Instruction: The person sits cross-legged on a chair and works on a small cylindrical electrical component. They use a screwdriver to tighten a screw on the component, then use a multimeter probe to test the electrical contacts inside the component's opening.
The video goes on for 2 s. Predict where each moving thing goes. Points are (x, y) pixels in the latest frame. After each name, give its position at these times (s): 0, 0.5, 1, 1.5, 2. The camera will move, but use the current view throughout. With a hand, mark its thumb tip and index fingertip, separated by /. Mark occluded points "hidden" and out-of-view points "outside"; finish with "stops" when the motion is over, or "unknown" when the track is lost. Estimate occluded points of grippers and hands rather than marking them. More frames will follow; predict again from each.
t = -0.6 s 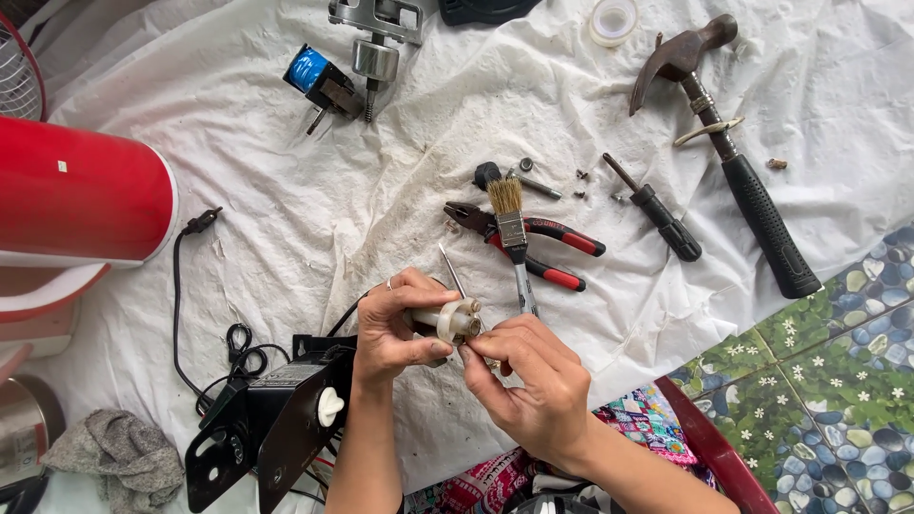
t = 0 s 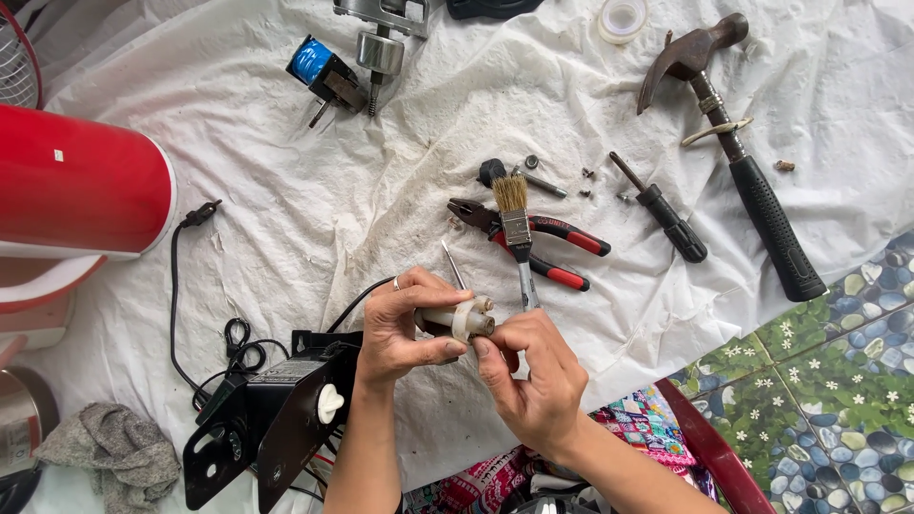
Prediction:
left hand: (466, 350)/(463, 296) (455, 357)/(458, 299) (463, 358)/(464, 304) (453, 361)/(469, 314) (457, 363)/(473, 317)
right hand: (481, 345)/(492, 349) (474, 373)/(471, 354) (483, 353)/(489, 362) (485, 360)/(473, 341) (485, 364)/(473, 359)

